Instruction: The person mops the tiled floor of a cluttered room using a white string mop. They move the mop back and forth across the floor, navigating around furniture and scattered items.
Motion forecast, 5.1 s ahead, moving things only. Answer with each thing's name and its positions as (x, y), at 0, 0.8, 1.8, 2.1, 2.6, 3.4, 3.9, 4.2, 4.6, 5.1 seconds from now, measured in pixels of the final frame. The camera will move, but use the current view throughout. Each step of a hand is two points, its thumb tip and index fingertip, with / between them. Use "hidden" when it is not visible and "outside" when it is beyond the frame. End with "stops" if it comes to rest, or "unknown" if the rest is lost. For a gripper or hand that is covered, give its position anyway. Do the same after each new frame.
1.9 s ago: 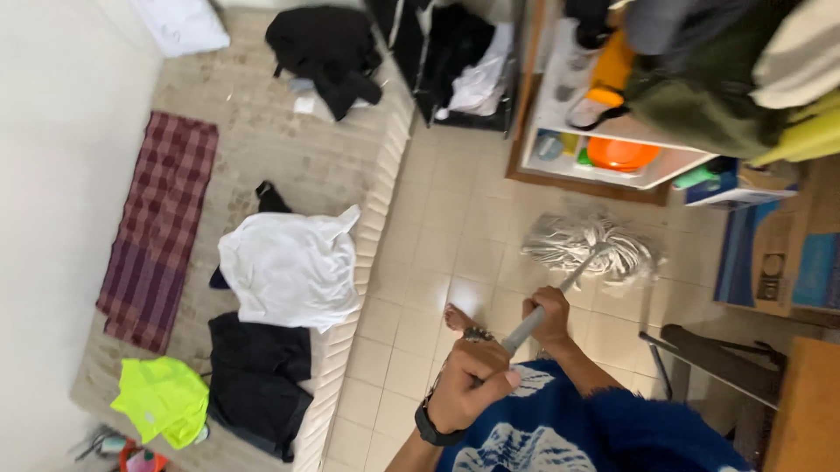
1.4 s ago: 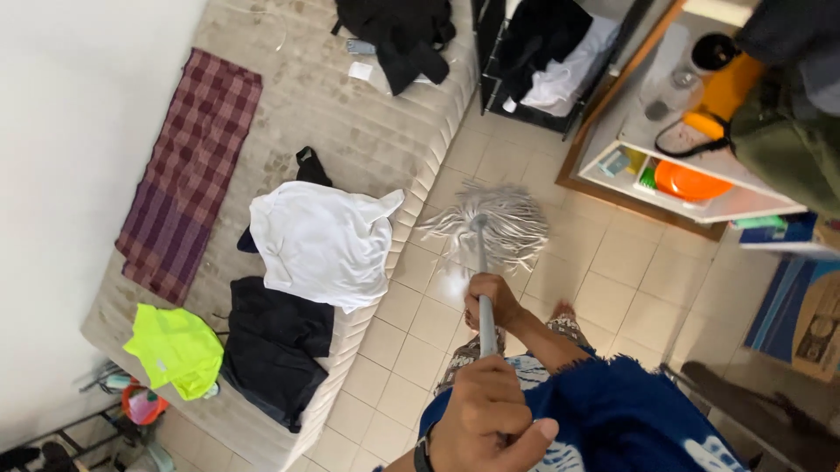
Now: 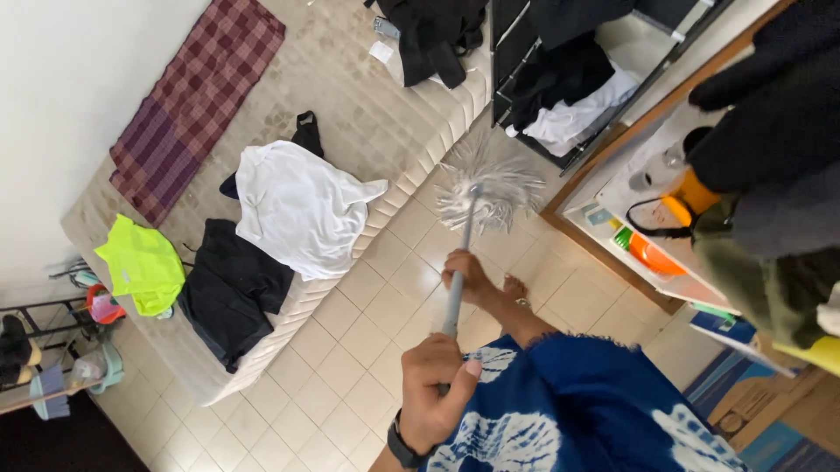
white string mop: (472, 207) (442, 393) outside outside outside outside outside outside outside outside
left hand: (479, 356)/(460, 396) outside outside outside outside outside outside outside outside outside
right hand: (444, 274)/(456, 283) (419, 391)/(427, 409) outside outside (481, 446)/outside (566, 395)/(560, 398) (620, 444)/(610, 444) (653, 448)/(634, 451) (606, 375)/(588, 378) (614, 408)/(608, 405)

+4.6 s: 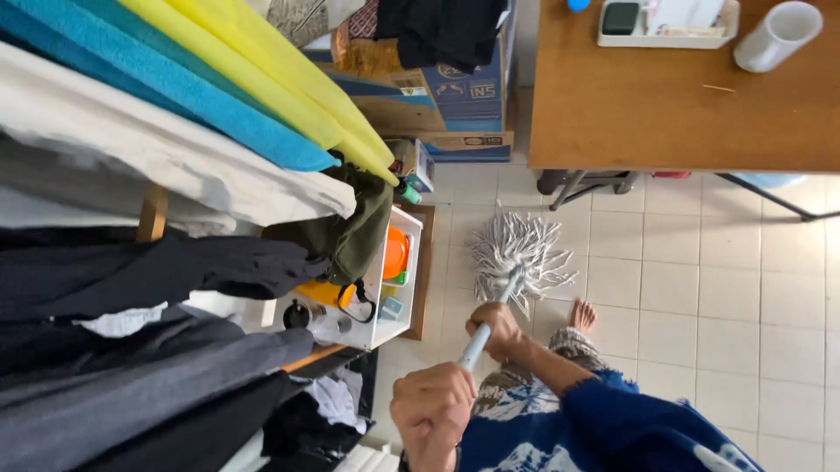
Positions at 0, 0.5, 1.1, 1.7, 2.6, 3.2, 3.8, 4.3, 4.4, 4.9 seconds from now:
white string mop: (514, 275) (538, 249) (676, 451) outside (609, 470) (839, 365) outside outside outside (834, 460)
left hand: (469, 391)/(451, 431) (555, 424)/(533, 443) outside outside outside outside outside outside outside outside
right hand: (473, 321)/(483, 337) (496, 293)/(497, 299) (570, 426)/(585, 449) outside (524, 444)/(529, 455) (696, 383)/(703, 393) (817, 352)/(825, 372) (729, 357)/(721, 368) (726, 374)/(718, 382) (655, 368)/(652, 388)

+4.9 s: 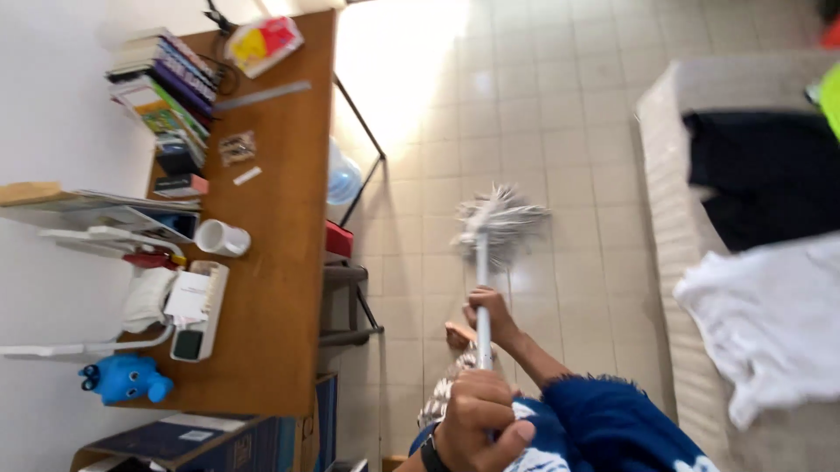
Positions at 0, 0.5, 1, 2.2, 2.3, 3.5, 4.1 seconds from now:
white string mop: (484, 236) (647, 344) (518, 391) (699, 344) (689, 269) (686, 126) (700, 75)
left hand: (533, 419)/(501, 434) outside outside outside outside (711, 284)/(682, 293) outside/(817, 92)
right hand: (470, 306)/(484, 313) (578, 391)/(591, 411) (479, 424)/(494, 439) (600, 365)/(590, 376) (601, 329)/(598, 340) (625, 212)/(626, 206) (626, 163)/(645, 181)

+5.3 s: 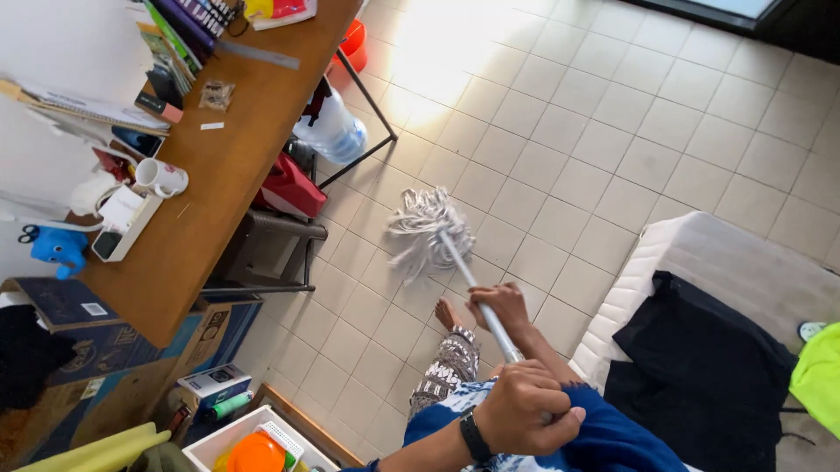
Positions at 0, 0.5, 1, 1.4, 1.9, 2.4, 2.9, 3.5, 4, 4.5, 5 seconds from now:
white string mop: (444, 239) (458, 141) (293, 157) (407, 38) (367, 89) (487, 93) (537, 118) (729, 72) (833, 40) outside outside
left hand: (584, 407)/(546, 423) (420, 282)/(407, 298) (393, 210)/(381, 237) (423, 118)/(406, 144) (428, 39)/(434, 116) (545, 177)/(521, 214) (584, 211)/(548, 236) (824, 159)/(754, 185) outside outside outside
right hand: (467, 302)/(466, 302) (453, 220)/(454, 225) (352, 219)/(355, 225) (429, 136)/(432, 140) (409, 194)/(416, 196) (489, 184)/(493, 197) (505, 210)/(518, 220) (642, 163)/(651, 180) (670, 148)/(686, 165) (794, 129)/(801, 150) (705, 50)/(719, 65)

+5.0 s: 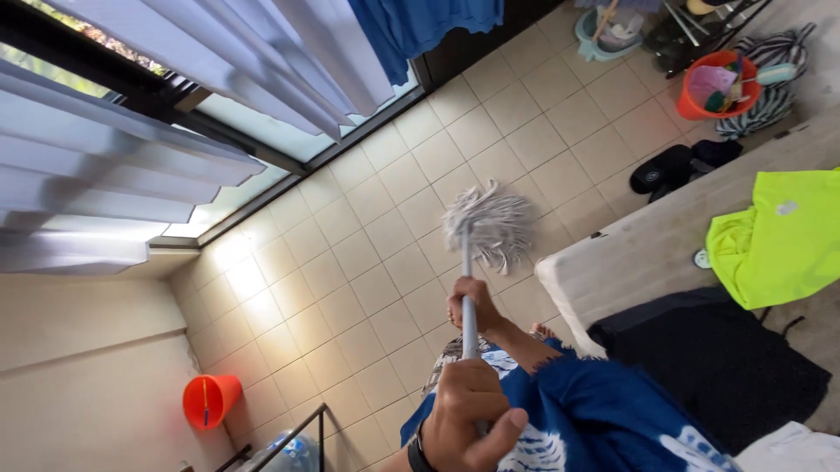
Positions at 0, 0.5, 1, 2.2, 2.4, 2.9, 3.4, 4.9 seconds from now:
white string mop: (470, 236) (433, 227) (539, 189) (710, 16) (719, 16) (710, 76) (580, 190) outside
left hand: (525, 406)/(494, 431) (465, 397)/(432, 409) (480, 297)/(449, 312) (697, 119)/(656, 145) (687, 131)/(659, 152) (624, 191)/(586, 199) (558, 368)/(498, 365) (565, 12)/(517, 69)
right hand: (442, 302)/(463, 310) (433, 295)/(441, 304) (483, 243)/(492, 259) (624, 106)/(636, 123) (626, 108)/(623, 115) (599, 150)/(598, 158) (507, 256)/(509, 276) (475, 89)/(489, 110)

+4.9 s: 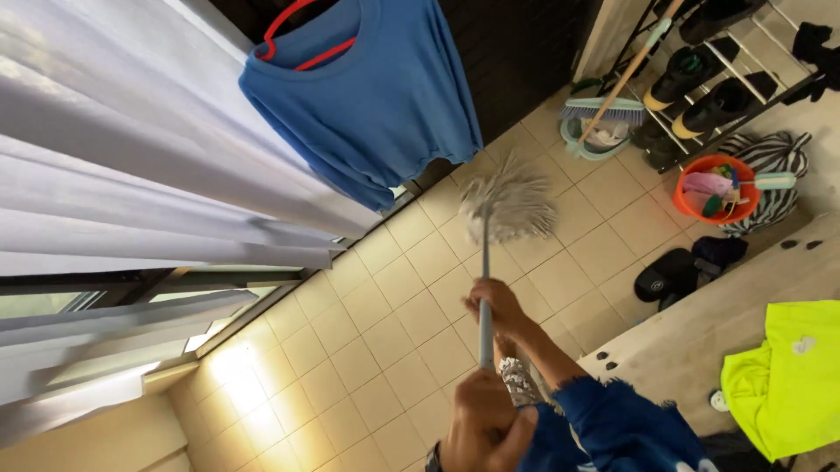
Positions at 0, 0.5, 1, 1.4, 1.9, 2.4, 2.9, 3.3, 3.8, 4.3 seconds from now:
white string mop: (490, 216) (507, 179) (409, 227) (340, 349) (396, 443) outside outside outside outside outside
left hand: (537, 408)/(492, 439) (547, 323)/(526, 351) (438, 379)/(451, 413) outside outside outside outside outside outside outside
right hand: (458, 299)/(475, 316) (507, 256)/(508, 262) (426, 305)/(440, 311) (418, 389)/(417, 394) (434, 462)/(444, 469) outside outside outside outside outside

